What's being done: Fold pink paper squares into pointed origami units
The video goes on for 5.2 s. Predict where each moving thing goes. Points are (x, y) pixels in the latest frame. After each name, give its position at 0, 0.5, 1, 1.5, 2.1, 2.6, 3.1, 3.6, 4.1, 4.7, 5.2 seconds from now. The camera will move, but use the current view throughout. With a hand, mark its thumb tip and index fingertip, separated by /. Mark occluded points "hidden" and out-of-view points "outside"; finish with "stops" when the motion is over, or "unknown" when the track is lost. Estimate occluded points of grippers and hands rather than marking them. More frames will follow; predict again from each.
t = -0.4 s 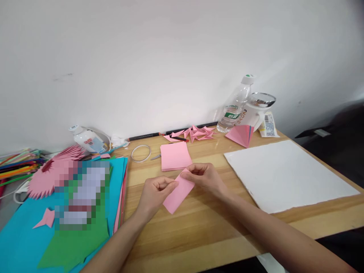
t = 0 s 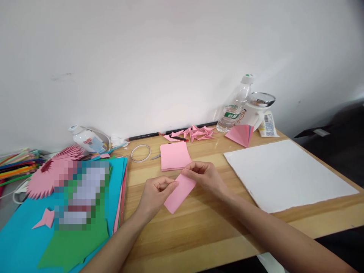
pink paper square: (180, 193) (177, 184) (177, 184) (176, 184) (175, 189) (176, 189) (176, 189) (176, 189) (177, 192) (175, 187) (172, 185)
left hand: (180, 184)/(179, 188) (175, 178)/(174, 187) (174, 177)/(173, 186) (175, 177)/(172, 186) (178, 181)/(171, 193) (178, 181)/(171, 194) (178, 180)/(170, 194) (178, 180)/(168, 194) (180, 183)/(167, 195) (175, 179)/(168, 193) (172, 176)/(167, 190)
right hand: (183, 172)/(185, 175) (179, 187)/(175, 178) (178, 184)/(185, 183) (180, 178)/(183, 180) (180, 181)/(186, 183) (181, 176)/(188, 179) (180, 175)/(188, 179) (181, 175)/(189, 179) (182, 171)/(186, 176) (179, 174)/(185, 181) (177, 183)/(176, 191)

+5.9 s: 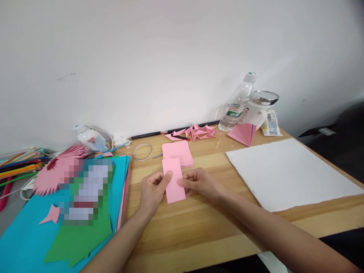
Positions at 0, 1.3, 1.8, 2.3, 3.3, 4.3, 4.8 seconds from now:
pink paper square: (173, 180) (180, 188) (178, 181) (176, 172) (178, 176) (185, 174) (183, 186)
left hand: (173, 174)/(167, 188) (177, 178)/(179, 178) (171, 172)/(170, 176) (180, 181)/(182, 181) (174, 170)/(183, 171) (170, 170)/(173, 160) (195, 205)/(172, 161)
right hand: (179, 183)/(181, 190) (184, 177)/(186, 184) (191, 168)/(194, 176) (188, 168)/(189, 171) (186, 165)/(186, 168) (186, 173)/(183, 168) (179, 190)/(176, 164)

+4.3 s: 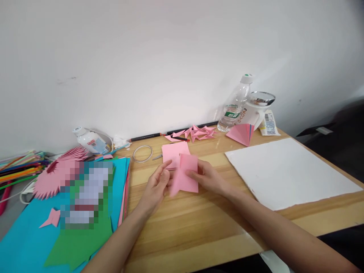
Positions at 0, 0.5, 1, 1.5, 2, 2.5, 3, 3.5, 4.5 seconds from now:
pink paper square: (185, 174) (184, 187) (183, 182) (177, 170) (171, 165) (173, 163) (173, 163) (174, 165) (174, 166)
left hand: (170, 171)/(172, 161) (195, 205)/(171, 162) (186, 189)/(164, 158) (170, 173)/(171, 166) (166, 169)/(165, 156) (177, 183)/(171, 155) (176, 176)/(173, 160) (177, 175)/(174, 164) (177, 179)/(174, 170)
right hand: (186, 174)/(183, 169) (180, 191)/(175, 165) (183, 178)/(183, 168) (191, 162)/(191, 152) (187, 171)/(179, 171) (181, 179)/(178, 180) (180, 181)/(188, 153) (180, 178)/(185, 158) (180, 180)/(181, 168)

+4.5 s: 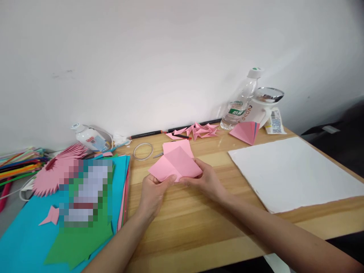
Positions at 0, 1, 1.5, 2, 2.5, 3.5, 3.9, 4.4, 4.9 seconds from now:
left hand: (178, 178)/(175, 169) (178, 178)/(176, 172) (178, 176)/(174, 176) (181, 178)/(179, 172) (177, 175)/(174, 167) (178, 182)/(175, 174) (167, 176)/(164, 167) (179, 174)/(182, 174) (178, 176)/(179, 179)
right hand: (181, 180)/(183, 167) (180, 181)/(183, 172) (181, 182)/(184, 172) (181, 183)/(183, 174) (184, 181)/(185, 175) (182, 183)/(182, 178) (184, 180)/(185, 177) (182, 180)/(184, 177) (184, 182)/(179, 171)

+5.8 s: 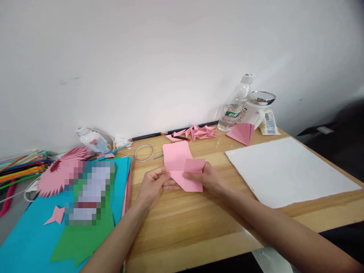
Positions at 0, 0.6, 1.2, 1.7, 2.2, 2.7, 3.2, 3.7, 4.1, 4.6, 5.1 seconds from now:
left hand: (175, 173)/(178, 170) (177, 175)/(178, 171) (177, 178)/(173, 175) (178, 177)/(176, 173) (178, 177)/(176, 175) (187, 186)/(182, 183) (189, 189)/(185, 186) (180, 175)/(182, 175) (178, 176)/(179, 176) (178, 177)/(174, 180) (176, 174)/(174, 176)

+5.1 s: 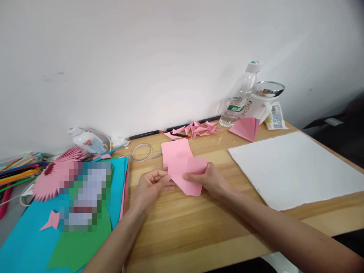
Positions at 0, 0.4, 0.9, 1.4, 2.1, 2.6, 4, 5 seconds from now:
pink paper square: (187, 174) (188, 173) (186, 173) (172, 160) (179, 165) (180, 167) (184, 168) (183, 170)
left hand: (175, 177)/(173, 178) (173, 172)/(175, 177) (183, 180)/(181, 180) (171, 171)/(171, 167) (182, 181)/(184, 172) (184, 183)/(186, 177) (190, 186)/(190, 185) (190, 186)/(190, 187)
right hand: (183, 177)/(183, 170) (184, 175)/(183, 167) (185, 172)/(183, 168) (183, 179)/(179, 174) (184, 173)/(186, 173) (183, 176)/(188, 161) (184, 173)/(186, 161) (182, 176)/(185, 164)

